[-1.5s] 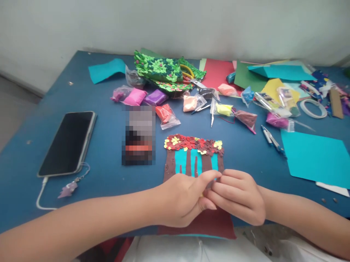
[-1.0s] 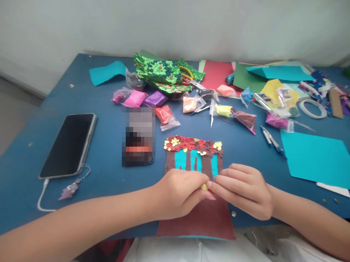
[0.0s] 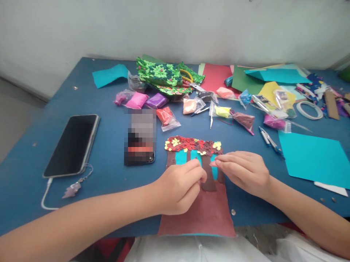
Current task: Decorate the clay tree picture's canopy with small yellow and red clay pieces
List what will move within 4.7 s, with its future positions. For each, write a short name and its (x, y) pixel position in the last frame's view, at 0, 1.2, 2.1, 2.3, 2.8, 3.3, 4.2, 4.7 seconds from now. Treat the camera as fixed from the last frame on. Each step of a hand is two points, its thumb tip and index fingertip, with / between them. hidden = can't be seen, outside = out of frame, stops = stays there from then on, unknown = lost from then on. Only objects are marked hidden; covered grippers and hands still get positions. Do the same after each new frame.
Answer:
left hand: (195, 178)/(203, 187) (187, 155)/(188, 162) (191, 169)/(185, 176) (191, 169)/(185, 176) (200, 175)/(207, 169) (207, 195)/(217, 181) (200, 196)/(194, 202) (198, 188)/(192, 191)
right hand: (220, 167)/(216, 168) (210, 179)/(203, 150) (201, 171)/(197, 143) (201, 168)/(198, 146) (209, 181)/(206, 177) (221, 197)/(201, 190) (223, 166)/(217, 165) (216, 166)/(222, 175)

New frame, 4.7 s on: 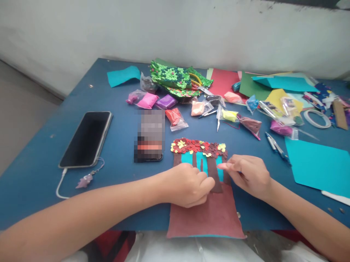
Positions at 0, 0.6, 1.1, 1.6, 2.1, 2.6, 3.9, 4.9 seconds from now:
right hand: (224, 166)/(230, 175) (224, 171)/(212, 148) (195, 171)/(181, 146) (198, 146)/(198, 150) (198, 147)/(197, 150) (197, 155)/(210, 161) (193, 168)/(179, 146) (196, 134)/(175, 145)

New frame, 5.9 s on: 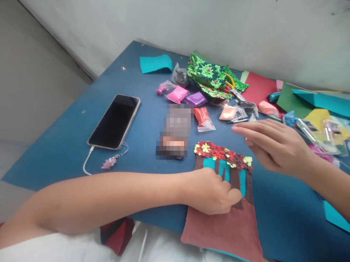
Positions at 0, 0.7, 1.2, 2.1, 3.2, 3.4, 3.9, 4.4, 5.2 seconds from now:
small yellow clay lump: hidden (245, 192) hidden hidden hidden hidden (238, 176) (242, 184) (245, 176)
left hand: (230, 201)/(224, 197) (249, 200)/(241, 203) (243, 199)/(238, 204) (244, 203)/(236, 206) (247, 213)/(232, 209) (246, 213)/(232, 210) (243, 179)/(242, 190) (244, 189)/(244, 195) (244, 180)/(248, 189)
right hand: (250, 143)/(230, 135) (265, 199)/(252, 200) (264, 178)/(257, 180) (258, 182)/(271, 197) (275, 176)/(258, 167) (274, 175)/(255, 171) (249, 184)/(246, 179) (253, 190)/(250, 197) (259, 185)/(252, 182)

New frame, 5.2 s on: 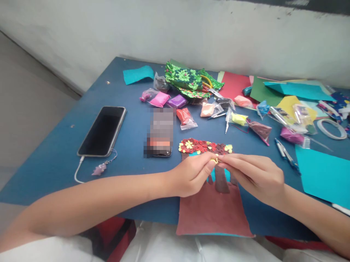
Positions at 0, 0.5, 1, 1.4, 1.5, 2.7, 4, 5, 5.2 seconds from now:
small yellow clay lump: (216, 159) (213, 162) (216, 164) (215, 165) (215, 164) (216, 167) (222, 176) (220, 171) (218, 168)
left hand: (215, 163)/(221, 171) (215, 164)/(217, 170) (217, 167)/(221, 178) (217, 166)/(223, 173) (217, 166)/(223, 172) (222, 169)/(227, 158) (227, 180)/(229, 185) (231, 168)/(226, 180) (229, 164)/(224, 173)
right hand: (227, 165)/(220, 163) (241, 161)/(236, 167) (231, 169)/(223, 167) (237, 163)/(233, 167) (236, 163)/(230, 167) (231, 172)/(229, 177) (236, 179)/(231, 180) (229, 177)/(226, 179) (230, 174)/(227, 175)

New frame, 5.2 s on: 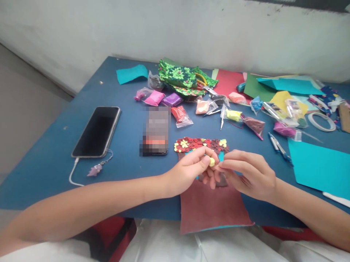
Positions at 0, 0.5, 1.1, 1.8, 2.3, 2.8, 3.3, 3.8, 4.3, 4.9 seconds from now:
small yellow clay lump: (212, 162) (215, 164) (206, 156) hidden hidden hidden (217, 177) (215, 179) (215, 179) hidden
left hand: (221, 157)/(217, 166) (225, 158)/(217, 166) (212, 146)/(200, 161) (212, 212)/(196, 215) (211, 213)/(197, 218) (214, 215)/(197, 218) (216, 181)/(223, 180) (212, 179)/(219, 183) (213, 180)/(219, 185) (206, 176)/(211, 186)
right hand: (223, 167)/(220, 168) (227, 164)/(222, 168) (236, 158)/(235, 166) (222, 169)/(213, 170) (218, 172)/(211, 172) (223, 166)/(230, 177) (231, 162)/(231, 168) (228, 161)/(227, 163) (230, 164)/(233, 166) (226, 174)/(228, 158)

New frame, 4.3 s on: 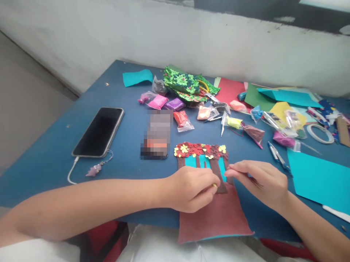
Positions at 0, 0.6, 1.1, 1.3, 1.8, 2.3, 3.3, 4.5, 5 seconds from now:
clay tree picture: (208, 191) (208, 191) (208, 191) (208, 191) (208, 191) (206, 188) (216, 168) (212, 170) (212, 164)
left hand: (213, 187)/(218, 192) (206, 183)/(210, 193) (204, 178)/(205, 189) (205, 194)/(202, 204) (205, 209)/(199, 209) (174, 212)/(190, 190) (182, 183)/(180, 171) (169, 183)/(178, 171) (179, 183)/(183, 175)
right hand: (230, 171)/(232, 174) (226, 182)/(228, 165) (245, 171)/(223, 156) (235, 174)/(220, 152) (198, 161)/(193, 150) (210, 189)/(213, 156) (183, 179)/(186, 161) (183, 179)/(180, 164) (193, 188)/(192, 159)

